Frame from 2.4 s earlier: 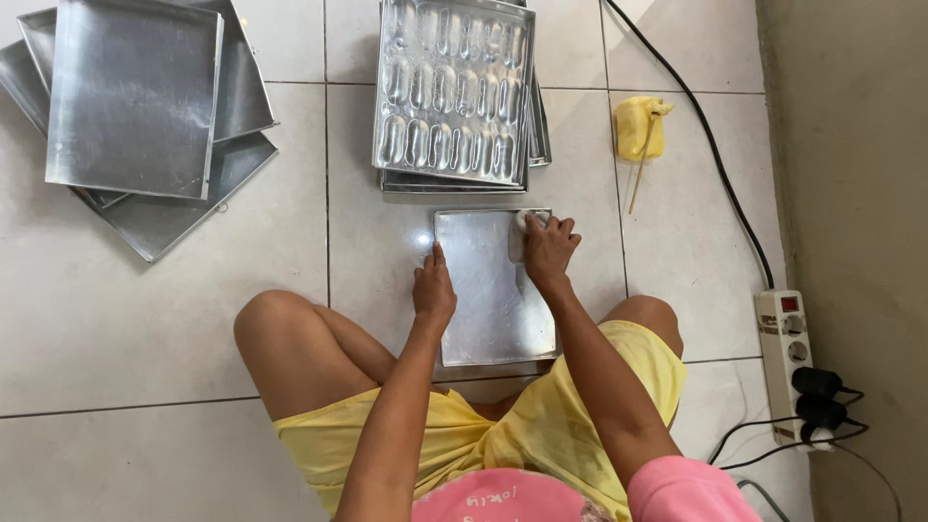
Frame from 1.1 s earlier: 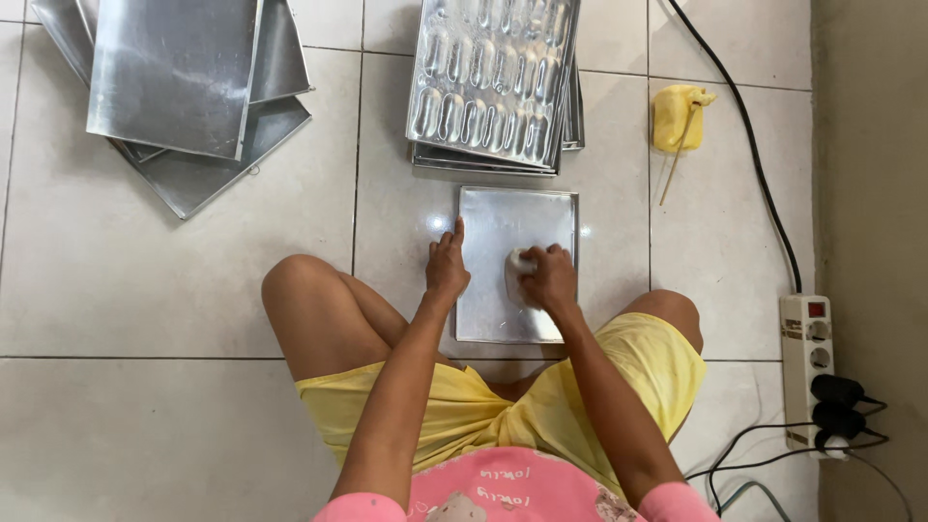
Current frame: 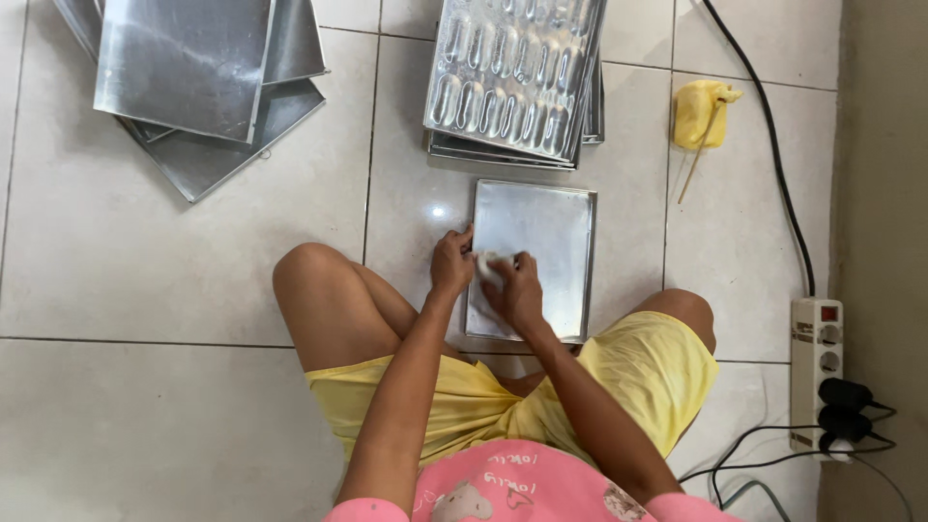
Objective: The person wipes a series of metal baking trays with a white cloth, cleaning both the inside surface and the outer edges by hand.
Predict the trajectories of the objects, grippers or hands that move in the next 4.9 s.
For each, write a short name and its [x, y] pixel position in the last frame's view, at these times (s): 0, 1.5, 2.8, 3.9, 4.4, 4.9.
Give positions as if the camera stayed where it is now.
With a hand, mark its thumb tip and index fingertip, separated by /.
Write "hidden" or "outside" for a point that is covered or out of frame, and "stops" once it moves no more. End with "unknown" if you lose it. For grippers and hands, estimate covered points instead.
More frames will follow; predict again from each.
white cloth: [492, 267] [495, 264] [527, 202] [515, 284] [544, 261] [559, 203]
left hand: [474, 255]/[473, 226] [472, 254]/[472, 228] [472, 257]/[473, 209] [459, 251]/[459, 206] stops
right hand: [485, 285]/[490, 266] [489, 281]/[492, 261] [521, 214]/[527, 194] [516, 306]/[512, 288] [544, 281]/[541, 255] [565, 210]/[569, 181]

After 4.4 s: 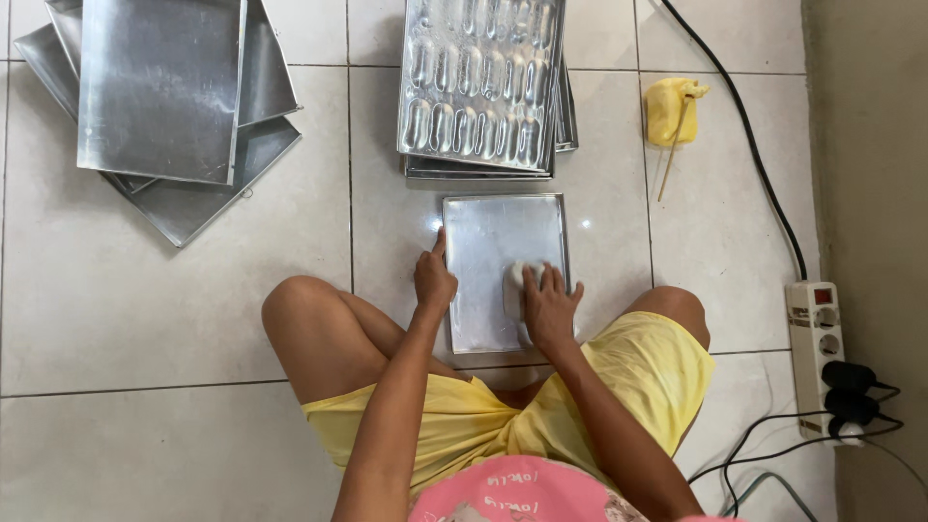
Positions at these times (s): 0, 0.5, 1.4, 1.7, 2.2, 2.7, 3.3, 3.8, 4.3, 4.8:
small flat metal baking tray: [508, 273] [509, 276] [510, 280] [512, 277] [513, 277] [514, 277] [514, 250] [517, 262] stops
white cloth: [528, 276] [537, 218] [515, 260] [503, 280] [490, 303] [472, 235] [469, 220] [475, 232] [482, 302] [479, 243]
left hand: [446, 274]/[439, 232] [448, 277]/[443, 234] [450, 279]/[443, 238] [454, 278]/[446, 237] [457, 279]/[448, 238] [454, 274]/[449, 244] [447, 273]/[450, 248] [456, 285]/[444, 261] [460, 294]/[458, 278] [457, 293]/[457, 279]
right hand: [530, 296]/[525, 270] [544, 224]/[545, 196] [520, 275]/[511, 250] [511, 298]/[495, 278] [491, 323]/[478, 305] [477, 245]/[465, 226] [468, 233]/[458, 215] [474, 251]/[464, 229] [488, 326]/[473, 303] [481, 263]/[472, 237]

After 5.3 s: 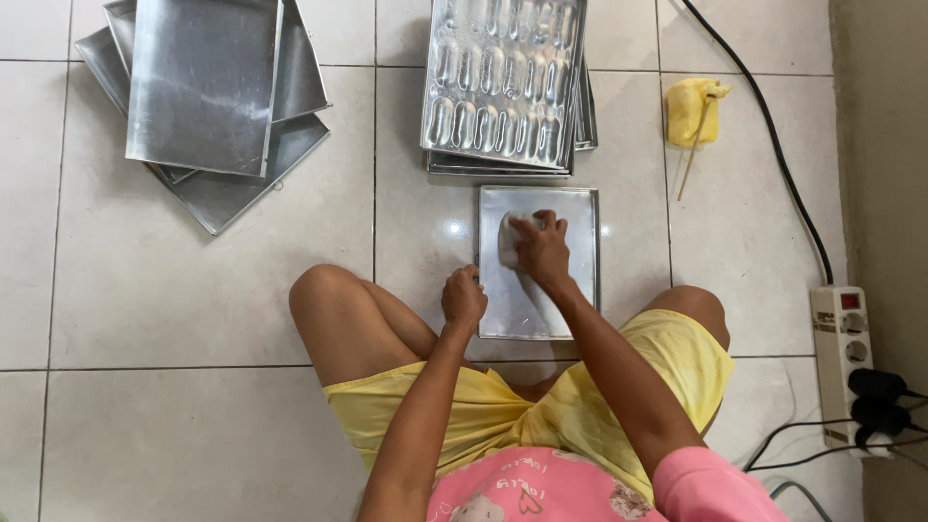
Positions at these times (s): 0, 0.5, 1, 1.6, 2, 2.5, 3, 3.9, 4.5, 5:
white cloth: [516, 231] [512, 292] [525, 252] [550, 213] [559, 292] [545, 267] [528, 221] [508, 283] [489, 235] [487, 221]
left hand: [478, 287]/[478, 277] [477, 288]/[475, 248] [476, 298]/[472, 253] [471, 297]/[463, 249] [471, 297]/[465, 249] [471, 295]/[464, 247] [469, 296]/[464, 248] [470, 295]/[465, 241] [466, 292]/[466, 245] [472, 292]/[471, 256]
right hand: [519, 247]/[512, 223] [515, 318]/[503, 293] [530, 269]/[523, 245] [553, 226]/[551, 207] [563, 304]/[561, 289] [553, 281]/[551, 266] [541, 232]/[537, 215] [520, 302]/[517, 289] [497, 250]/[495, 237] [487, 231]/[488, 217]

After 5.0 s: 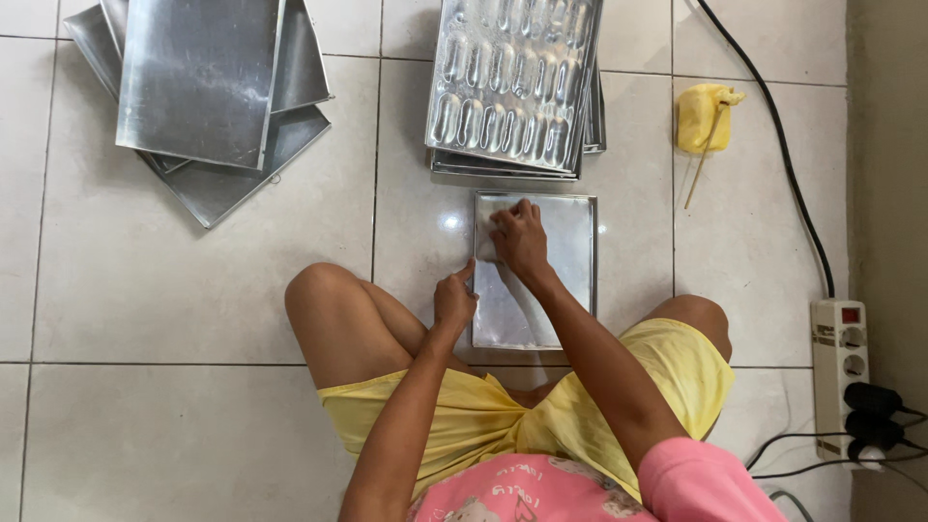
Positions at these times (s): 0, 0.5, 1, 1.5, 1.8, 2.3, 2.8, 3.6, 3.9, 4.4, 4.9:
white cloth: [493, 223] [496, 294] [493, 257] [517, 206] [509, 276] [527, 204] [532, 268] [558, 242] [552, 234] [542, 224] [517, 298]
left hand: [474, 294]/[475, 258] [475, 292]/[473, 257] [475, 289]/[472, 255] [477, 291]/[474, 256] [473, 288]/[468, 255] [471, 288]/[467, 251] stops
right hand: [493, 233]/[494, 220] [499, 315]/[499, 303] [496, 280]/[495, 264] [524, 219]/[525, 202] [517, 292]/[515, 275] [530, 218]/[534, 199] [542, 284]/[542, 266] [571, 252]/[574, 236] [564, 248]/[566, 234] [551, 236]/[554, 220] [521, 313]/[522, 296]

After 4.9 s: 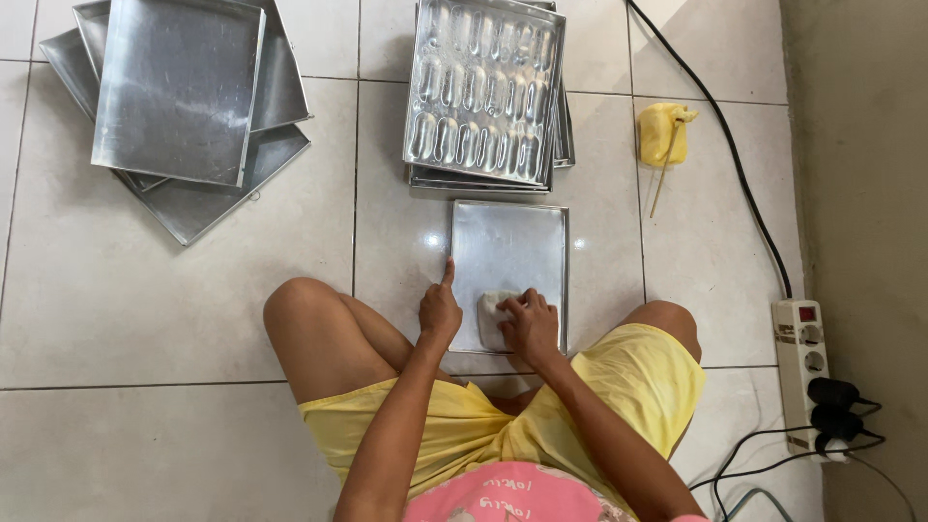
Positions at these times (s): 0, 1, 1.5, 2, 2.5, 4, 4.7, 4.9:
white cloth: [497, 312] [468, 238] [468, 279] [471, 305] [491, 230] [524, 256] [505, 256] [496, 322]
right hand: [502, 326]/[502, 309] [471, 245]/[474, 227] [471, 297]/[471, 282] [474, 326]/[468, 305] [496, 246]/[494, 224] [534, 264]/[532, 251] [514, 268]/[511, 251] [501, 348]/[495, 328]

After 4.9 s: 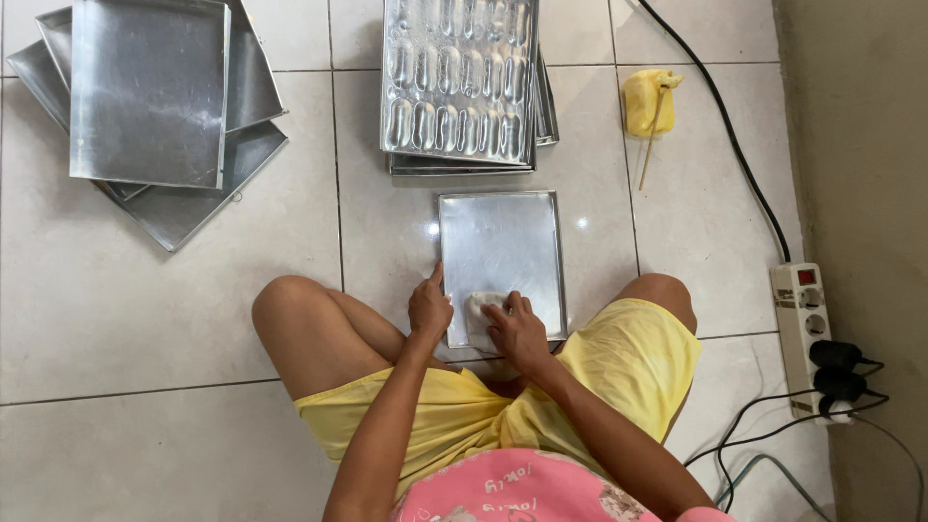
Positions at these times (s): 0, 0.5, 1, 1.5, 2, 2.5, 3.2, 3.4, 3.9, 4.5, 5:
small flat metal baking tray: [502, 268] [501, 265] [501, 262] [499, 258] [500, 259] [501, 260] [485, 263] [480, 259] [482, 253] [469, 257] [469, 258]
white cloth: [487, 306] [477, 240] [458, 220] [462, 292] [460, 282] [460, 217] [460, 296] [454, 271] [481, 243] [504, 234] [510, 295]
left hand: [445, 297]/[437, 265] [446, 295]/[437, 261] [448, 292]/[441, 257] [443, 287]/[438, 255] [443, 287]/[437, 254] [445, 289]/[438, 256] [494, 282]/[485, 251] [495, 255]/[484, 233] [485, 266]/[480, 236] [504, 239]/[517, 212] [510, 320]/[516, 274]
right hand: [493, 331]/[486, 312] [482, 254]/[481, 235] [463, 229]/[463, 210] [469, 312]/[466, 298] [466, 302]/[462, 287] [464, 230]/[464, 211] [545, 260]/[548, 245] [540, 259]/[542, 242] [541, 259]/[545, 239] [534, 275]/[531, 248] [537, 273]/[533, 246]

